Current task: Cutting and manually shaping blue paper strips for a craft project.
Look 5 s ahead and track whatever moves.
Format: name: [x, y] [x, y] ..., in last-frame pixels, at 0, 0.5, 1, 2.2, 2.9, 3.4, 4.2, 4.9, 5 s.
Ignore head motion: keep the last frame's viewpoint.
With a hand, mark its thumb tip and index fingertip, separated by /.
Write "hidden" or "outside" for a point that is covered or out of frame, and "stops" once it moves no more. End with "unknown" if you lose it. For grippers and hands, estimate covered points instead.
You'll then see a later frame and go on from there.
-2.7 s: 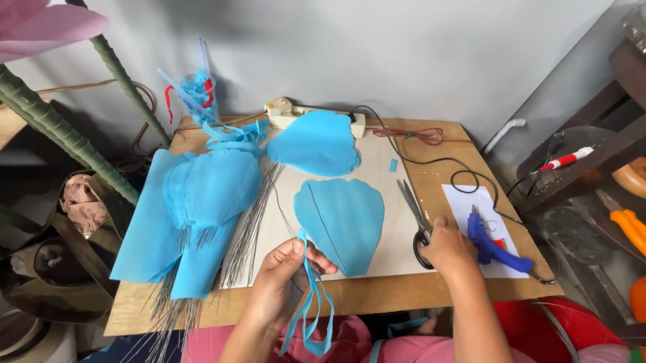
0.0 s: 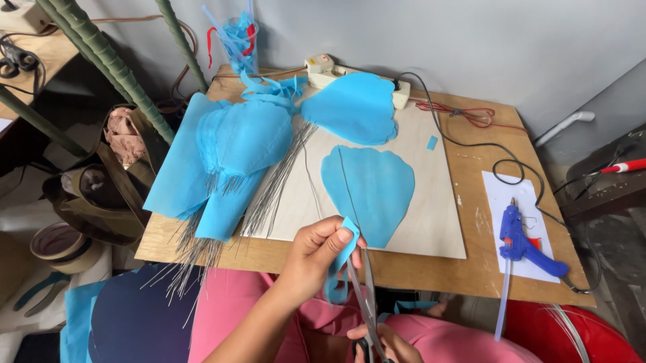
black-handled scissors: [369, 321] [367, 322] [367, 308] [389, 281] [443, 292] [435, 284] [443, 286] [508, 272] [515, 269]
bunch of blue paper strips: [341, 257] [337, 261] [342, 255] [361, 245] [357, 265] [360, 289] [363, 291] [406, 250] [408, 258]
left hand: [352, 231]/[364, 247] [354, 229]/[371, 241] [353, 216]/[375, 213] [365, 237]/[367, 244] [363, 254]/[364, 260] [360, 242]/[370, 255] [362, 265]/[368, 279] [407, 239]/[406, 254] [410, 249]/[411, 262]
right hand: [364, 348]/[353, 337] [363, 338]/[344, 334] [364, 328]/[346, 323] [427, 348]/[362, 295] [450, 321]/[412, 293] [389, 302]/[407, 277] [391, 296]/[415, 274] [442, 275]/[474, 254] [443, 278]/[480, 251]

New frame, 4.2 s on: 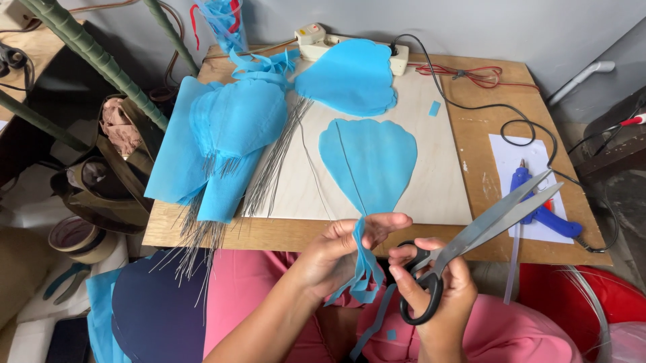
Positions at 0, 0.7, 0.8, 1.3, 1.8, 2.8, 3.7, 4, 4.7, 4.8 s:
black-handled scissors: [447, 254] [514, 235] [522, 231] [418, 249] [335, 335] [443, 204] [495, 146] [499, 149] [515, 134] [512, 131]
bunch of blue paper strips: [362, 262] [405, 219] [408, 227] [364, 234] [331, 243] [383, 268] [403, 214] [400, 210] [400, 181] [398, 176]
left hand: [359, 237]/[367, 250] [405, 208]/[406, 223] [409, 217]/[411, 231] [356, 261]/[368, 276] [340, 232]/[360, 230] [369, 274]/[398, 251] [354, 257]/[363, 251] [336, 238]/[352, 236] [322, 196]/[331, 196] [315, 186]/[322, 186]
right hand: [394, 267]/[418, 244] [445, 242]/[479, 219] [445, 245]/[484, 215] [398, 239]/[417, 224] [342, 314]/[331, 315] [415, 244]/[421, 209] [463, 181]/[473, 150] [465, 185]/[477, 154] [476, 164]/[489, 137] [474, 162]/[486, 137]

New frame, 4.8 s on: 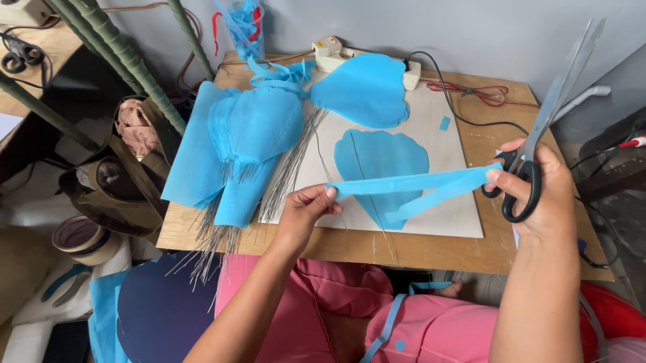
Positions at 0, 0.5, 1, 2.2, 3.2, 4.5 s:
black-handled scissors: [529, 147] [493, 178] [404, 178] [448, 212] [420, 281] [499, 206]
bunch of blue paper strips: [416, 186] [391, 177] [343, 160] [322, 207] [325, 224] [320, 283]
left hand: [334, 193]/[340, 193] [305, 154]/[311, 155] [275, 58]/[282, 54] [361, 170]/[360, 186] [375, 185]/[366, 204] [346, 252]/[343, 266]
right hand: [490, 175]/[503, 152] [450, 189]/[471, 173] [370, 188]/[390, 174] [433, 242]/[407, 215] [457, 341]/[397, 303] [475, 220]/[490, 221]

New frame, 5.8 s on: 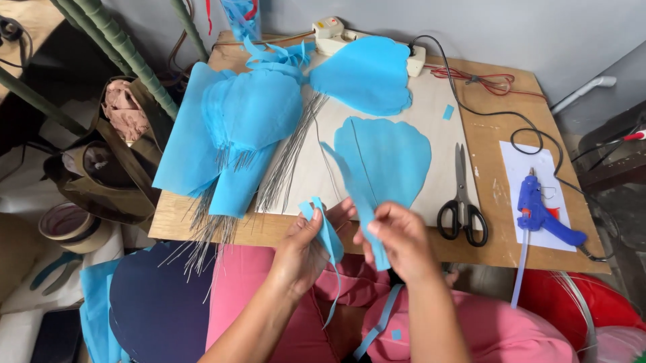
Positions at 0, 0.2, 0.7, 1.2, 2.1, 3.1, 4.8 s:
bunch of blue paper strips: [328, 234] [335, 238] [321, 238] [364, 290] [370, 283] [446, 119] [446, 99]
short blue paper strip: [360, 207] [362, 236] [370, 250] [444, 208] [431, 97] hidden [454, 111]
left hand: [318, 210]/[324, 213] [328, 211]/[328, 220] [315, 214]/[324, 213] [363, 300]/[366, 298] [373, 286]/[369, 278] [450, 53]/[427, 60] [424, 277]/[416, 301]
right hand: [373, 226]/[378, 223] [364, 253]/[370, 259] [390, 273]/[392, 285] [479, 193]/[457, 202] [454, 107]/[456, 105] [492, 191]/[472, 189] [508, 238]/[507, 236]

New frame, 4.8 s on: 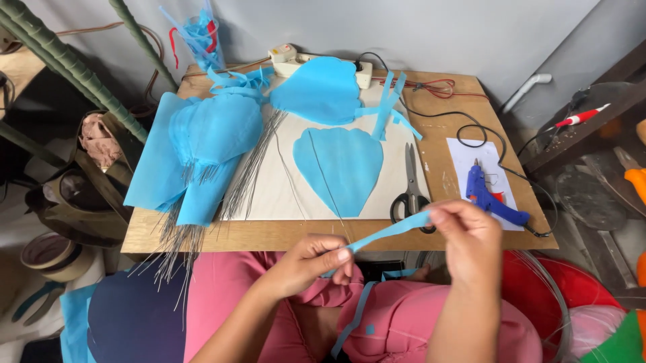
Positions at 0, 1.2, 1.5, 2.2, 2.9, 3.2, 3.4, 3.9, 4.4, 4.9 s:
long blue paper strip: [226, 80] [224, 79] [232, 78] outside [354, 239] [360, 271] [364, 290] [371, 293] [364, 275] [365, 269]
left hand: [352, 252]/[348, 275] [221, 84]/[216, 76] [229, 61]/[224, 59] outside [323, 264]/[349, 226] [306, 321]/[326, 269] [334, 303]/[333, 240] [369, 283]/[374, 275] [353, 269]/[360, 259] [360, 272]/[362, 265]

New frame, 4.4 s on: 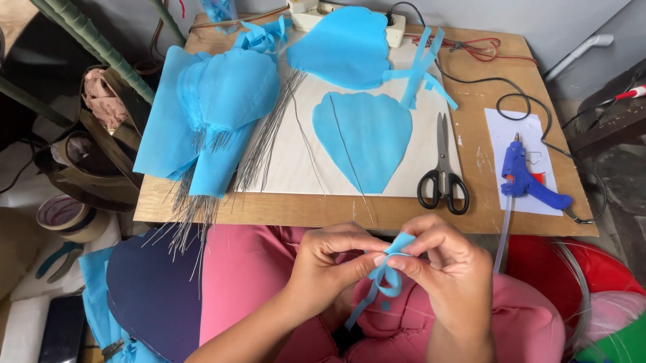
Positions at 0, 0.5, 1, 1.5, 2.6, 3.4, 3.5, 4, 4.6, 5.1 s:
long blue paper strip: [390, 262] [391, 254] [383, 251] [386, 251] [392, 252] [419, 237] [425, 238] [446, 239] [450, 229] [455, 224]
left hand: [381, 258]/[388, 247] [389, 262]/[390, 254] [384, 260]/[385, 250] [386, 260]/[388, 253] [384, 256]/[409, 269] [383, 260]/[391, 277] [381, 264]/[386, 281] [376, 277]/[376, 274] [367, 254]/[365, 260] [356, 241]/[356, 243]
right hand: [391, 258]/[411, 257] [393, 255]/[410, 230] [390, 255]/[405, 250] [389, 253]/[404, 247] [406, 234]/[421, 231] [466, 212]/[478, 209] [482, 210]/[495, 204] [524, 206]/[536, 203] [540, 206]/[550, 203] [558, 212]/[566, 207]

